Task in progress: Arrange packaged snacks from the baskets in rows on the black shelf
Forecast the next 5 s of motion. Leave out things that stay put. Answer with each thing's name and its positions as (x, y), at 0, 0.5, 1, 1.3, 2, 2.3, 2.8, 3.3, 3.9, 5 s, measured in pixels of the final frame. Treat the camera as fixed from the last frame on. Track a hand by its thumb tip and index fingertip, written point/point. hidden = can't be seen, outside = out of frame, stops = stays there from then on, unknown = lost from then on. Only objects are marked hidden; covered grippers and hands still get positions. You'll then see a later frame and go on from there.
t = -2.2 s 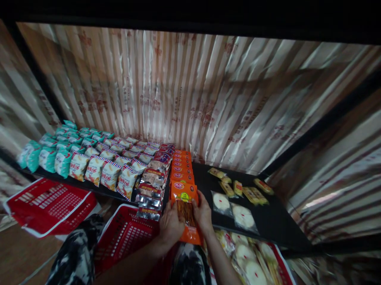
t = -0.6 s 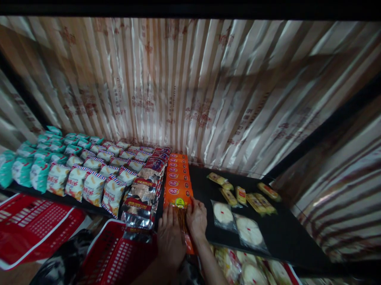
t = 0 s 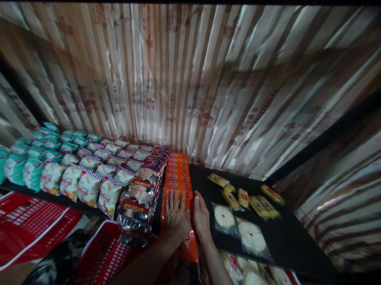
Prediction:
orange snack stick packet: (179, 226) (180, 227) (181, 226) (181, 226) (177, 225) (177, 225) (176, 225) (170, 222) stops
white round rice cracker packet: (224, 219) (224, 219) (224, 219) (224, 219) (224, 219) (224, 219) (224, 219) (224, 219) (213, 227) outside
left hand: (188, 209)/(183, 194) (184, 209)/(180, 194) (184, 210)/(180, 194) (184, 209)/(180, 194) (183, 208)/(178, 193) (181, 208)/(178, 193) (181, 208)/(177, 192) (187, 261)/(191, 243) outside outside
right hand: (197, 197)/(195, 193) (197, 195)/(193, 189) (196, 188)/(194, 184) (195, 187)/(193, 184) (192, 187)/(191, 184) (192, 187)/(191, 184) (198, 195)/(197, 190) (227, 237)/(224, 223) (220, 260)/(210, 237) outside

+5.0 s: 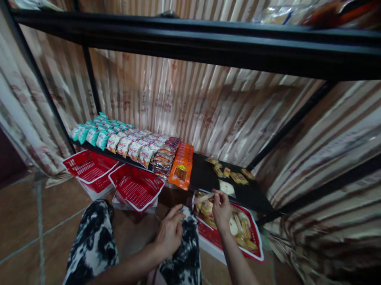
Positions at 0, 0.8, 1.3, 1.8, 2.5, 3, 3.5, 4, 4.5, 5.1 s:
white round rice cracker packet: (206, 197) (225, 232) (242, 241) (269, 234) (242, 186) (216, 170) (206, 157) (210, 160) (207, 155) (200, 153)
small yellow snack packet: (211, 161) (211, 161) (211, 161) (211, 161) (211, 161) (211, 161) (217, 163) (222, 165) stops
left hand: (177, 225)/(187, 219) (221, 241)/(220, 237) (240, 249)/(235, 244) (265, 240)/(260, 235) (239, 190)/(234, 184) (214, 171)/(210, 168) (205, 158)/(201, 157) (210, 159)/(205, 157) (205, 158)/(200, 155) (206, 160)/(203, 158)
right hand: (217, 194)/(214, 193) (244, 224)/(236, 216) (254, 233)/(248, 228) (284, 244)/(276, 236) (246, 189)/(242, 189) (223, 169)/(219, 170) (211, 166)/(209, 161) (220, 166)/(218, 164) (208, 157)/(208, 158) (203, 154)/(204, 154)

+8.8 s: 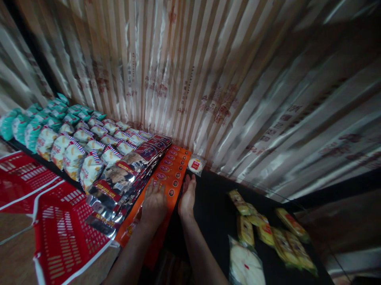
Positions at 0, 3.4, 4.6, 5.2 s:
white round rice cracker packet: hidden outside outside (232, 204)
left hand: (163, 194)/(165, 186) outside outside/(244, 278) (223, 215)/(218, 194)

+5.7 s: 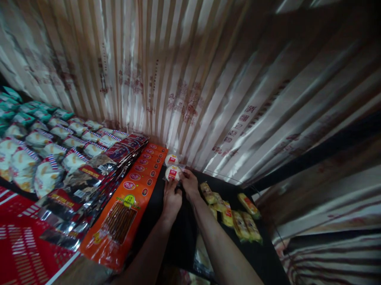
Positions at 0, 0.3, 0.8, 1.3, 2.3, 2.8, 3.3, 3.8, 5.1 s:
white round rice cracker packet: (173, 173) (170, 169) stops
white round rice cracker packet: hidden hidden hidden hidden outside outside outside outside (171, 177)
left hand: (178, 191)/(179, 180) (176, 186)/(177, 178) (175, 186)/(178, 177) (178, 189)/(184, 183) outside outside outside outside (173, 189)/(174, 181)
right hand: (180, 172)/(180, 170) (177, 168)/(177, 166) (177, 167)/(177, 166) (184, 176)/(184, 171) outside outside outside outside (176, 184)/(177, 183)

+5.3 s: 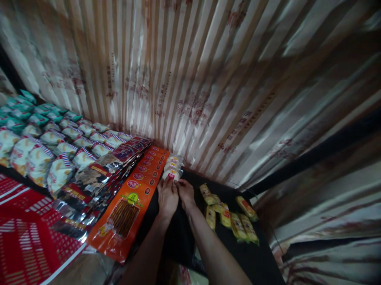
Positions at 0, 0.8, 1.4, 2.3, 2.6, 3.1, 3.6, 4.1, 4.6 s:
white round rice cracker packet: hidden hidden hidden outside outside outside (179, 224) (171, 189) (167, 183)
left hand: (173, 186)/(174, 180) (173, 185)/(174, 180) outside outside outside outside (171, 243)/(171, 220) (168, 206)/(172, 191) (166, 201)/(169, 186)
right hand: (176, 181)/(176, 181) (179, 184)/(180, 180) outside outside outside outside (185, 229)/(184, 224) (174, 190)/(174, 188) (173, 183)/(173, 181)

